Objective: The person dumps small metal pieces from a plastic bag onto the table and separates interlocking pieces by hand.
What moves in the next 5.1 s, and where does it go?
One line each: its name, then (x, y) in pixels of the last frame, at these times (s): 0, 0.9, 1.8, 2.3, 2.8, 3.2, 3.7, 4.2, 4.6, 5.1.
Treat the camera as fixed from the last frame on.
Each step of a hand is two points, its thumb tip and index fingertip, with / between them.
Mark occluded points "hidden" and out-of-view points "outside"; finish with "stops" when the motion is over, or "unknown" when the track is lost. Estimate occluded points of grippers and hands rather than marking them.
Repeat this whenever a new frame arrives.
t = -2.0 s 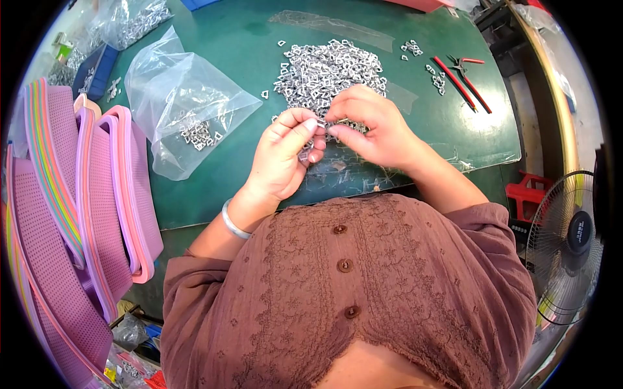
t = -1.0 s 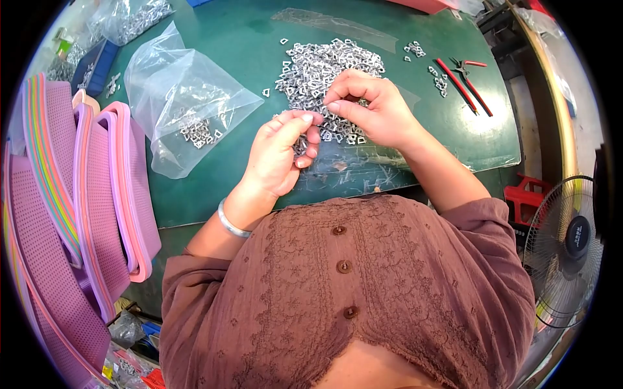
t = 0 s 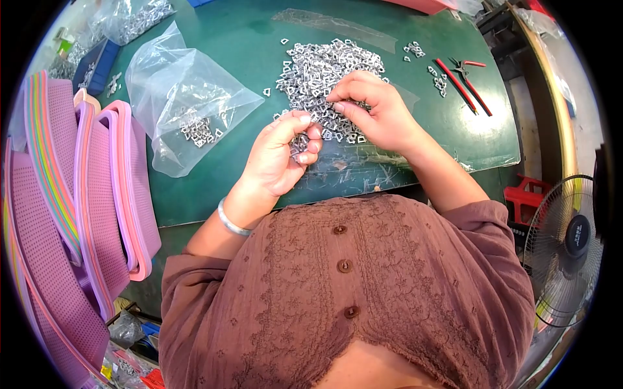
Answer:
handful of small silver metal pieces: (299, 144) (301, 146) (303, 147) (300, 145) (307, 147) (309, 148) (302, 148) (313, 148) (314, 149) (309, 146)
left hand: (304, 117)/(307, 120) (311, 118)/(313, 117) (310, 117)/(313, 122) (301, 118)/(310, 116) (314, 115)/(317, 129) (317, 116)/(319, 132) (307, 123)/(310, 121) (321, 116)/(328, 125) (324, 117)/(327, 124) (314, 120)/(321, 120)
right hand: (338, 107)/(335, 102) (330, 116)/(330, 111) (332, 123)/(328, 119) (336, 112)/(333, 104) (331, 120)/(322, 109) (331, 119)/(320, 109) (347, 116)/(342, 109) (341, 123)/(340, 117) (340, 126)/(341, 120) (349, 117)/(346, 109)

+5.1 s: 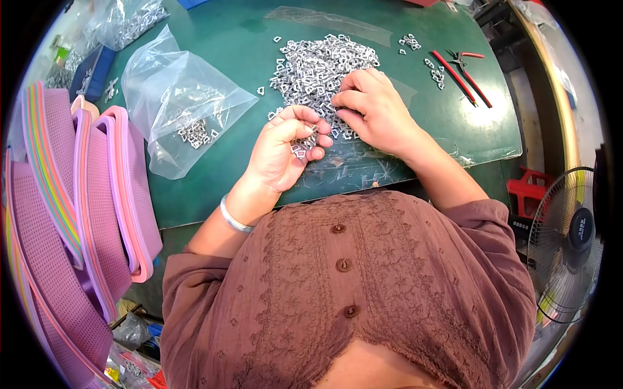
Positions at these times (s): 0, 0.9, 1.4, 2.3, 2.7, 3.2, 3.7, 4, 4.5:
handful of small silver metal pieces: (304, 144) hidden hidden (227, 143) (182, 133) hidden hidden hidden hidden
left hand: (308, 117)/(315, 117) (323, 120)/(327, 114) (323, 121)/(327, 113) (226, 114)/(230, 112) (187, 120)/(186, 116) (210, 122)/(205, 107) (320, 134)/(314, 92) (321, 114)/(316, 80) (274, 79)/(314, 77)
right hand: (344, 113)/(340, 105) (348, 109)/(346, 103) (347, 111)/(347, 103) (345, 111)/(341, 105) (357, 105)/(352, 97) (360, 96)/(355, 86) (350, 110)/(345, 99) (345, 103)/(342, 97) (339, 83)/(332, 71)

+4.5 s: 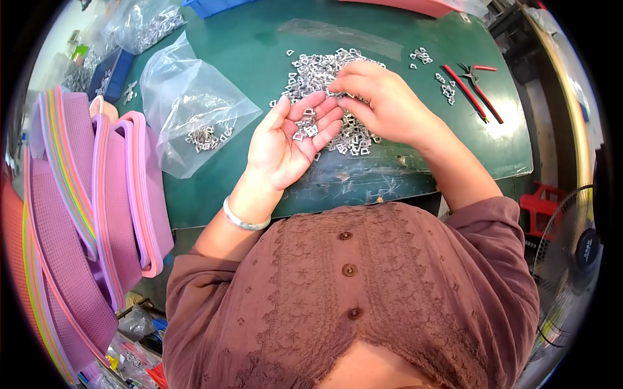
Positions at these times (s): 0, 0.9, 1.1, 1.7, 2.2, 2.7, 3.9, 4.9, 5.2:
small cluster of silver metal rings: (306, 125) (310, 139) (315, 139) (316, 139) (319, 140) (318, 140) (316, 138) stops
left hand: (283, 96)/(322, 94) (295, 118)/(324, 101) (303, 121)/(324, 98) (305, 125)/(329, 102) (306, 115)/(332, 100) (301, 115)/(330, 101) (283, 110)/(322, 94) (291, 112)/(324, 99) (285, 113)/(320, 100)
right hand: (345, 102)/(338, 89) (324, 129)/(323, 118) (326, 127)/(326, 119) (337, 124)/(340, 121) (344, 124)/(337, 116) (341, 127)/(333, 124) (331, 146)/(334, 135) (327, 148)/(331, 136) (331, 143)/(327, 135)

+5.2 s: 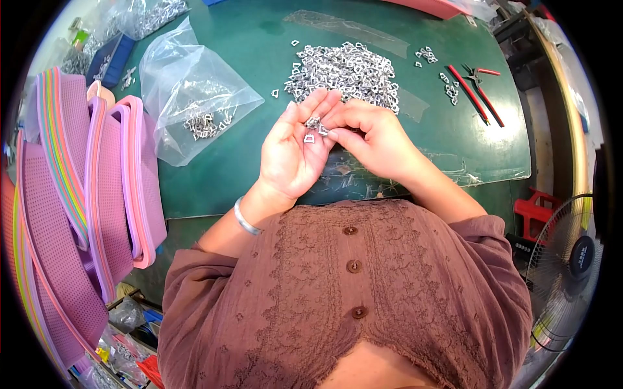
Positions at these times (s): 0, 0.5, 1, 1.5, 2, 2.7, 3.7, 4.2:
small cluster of silver metal rings: (314, 128) (314, 128) (313, 126) (313, 126) (317, 131) (317, 128) (328, 145) hidden
left hand: (289, 102)/(325, 91) (287, 102)/(323, 88) (286, 100)/(322, 87) (286, 100)/(320, 86) (296, 102)/(331, 94) (297, 100)/(334, 95) (333, 117)/(343, 122) (338, 122)/(350, 121)
right hand: (335, 134)/(331, 126) (342, 124)/(333, 123) (344, 120)/(335, 116) (368, 107)/(359, 98) (344, 133)/(334, 124) (344, 136)/(337, 130) (352, 124)/(349, 117) (354, 129)/(347, 118)

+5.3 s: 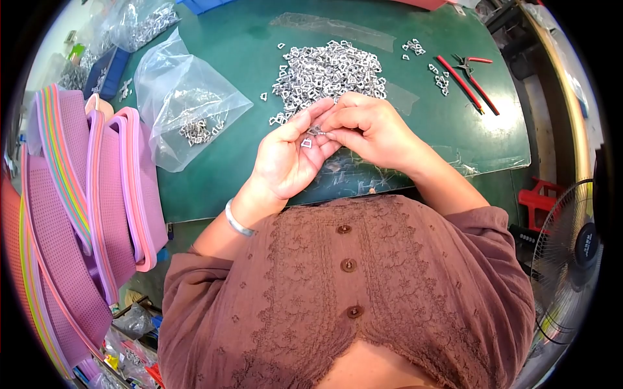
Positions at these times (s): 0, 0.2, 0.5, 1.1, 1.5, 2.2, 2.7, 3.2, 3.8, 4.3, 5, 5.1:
left hand: (303, 110)/(330, 103) (303, 110)/(330, 102) (304, 107)/(330, 102) (307, 119)/(327, 97) (308, 129)/(326, 94) (300, 125)/(320, 90) (289, 103)/(326, 91) (315, 116)/(330, 119) (301, 109)/(334, 110) (291, 107)/(330, 103) stops
right hand: (331, 133)/(325, 127) (332, 133)/(328, 127) (335, 130)/(331, 126) (349, 114)/(345, 107) (323, 137)/(320, 130) (329, 133)/(332, 130) (325, 135)/(319, 129) (334, 126)/(329, 118) (344, 110)/(341, 109) (325, 144)/(314, 131) (342, 110)/(343, 118) (348, 107)/(347, 116)

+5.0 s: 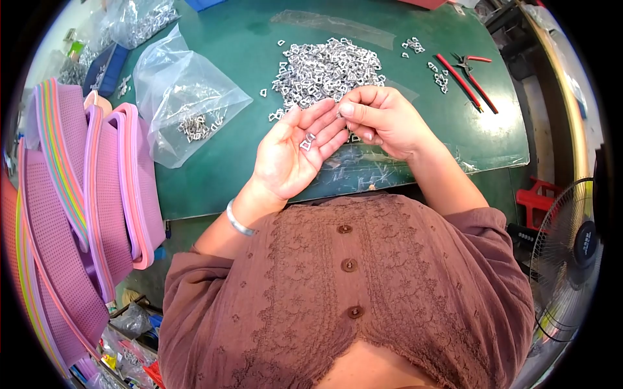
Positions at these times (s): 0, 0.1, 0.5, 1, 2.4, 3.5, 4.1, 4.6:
small cluster of silver metal rings: (308, 142) (306, 142) (308, 140) (310, 139) (308, 139) (300, 146) (210, 140) hidden
left hand: (292, 104)/(330, 101) (292, 104)/(330, 102) (293, 104)/(332, 100) (288, 104)/(328, 97) (279, 100)/(323, 88) (285, 105)/(331, 100) (204, 118)/(221, 114) (198, 112)/(195, 98)
right hand: (343, 105)/(344, 113) (349, 102)/(348, 111) (361, 99)/(357, 110) (347, 115)/(342, 117) (328, 132)/(322, 130) (307, 146)/(304, 140) (337, 101)/(321, 66) (350, 89)/(340, 86)

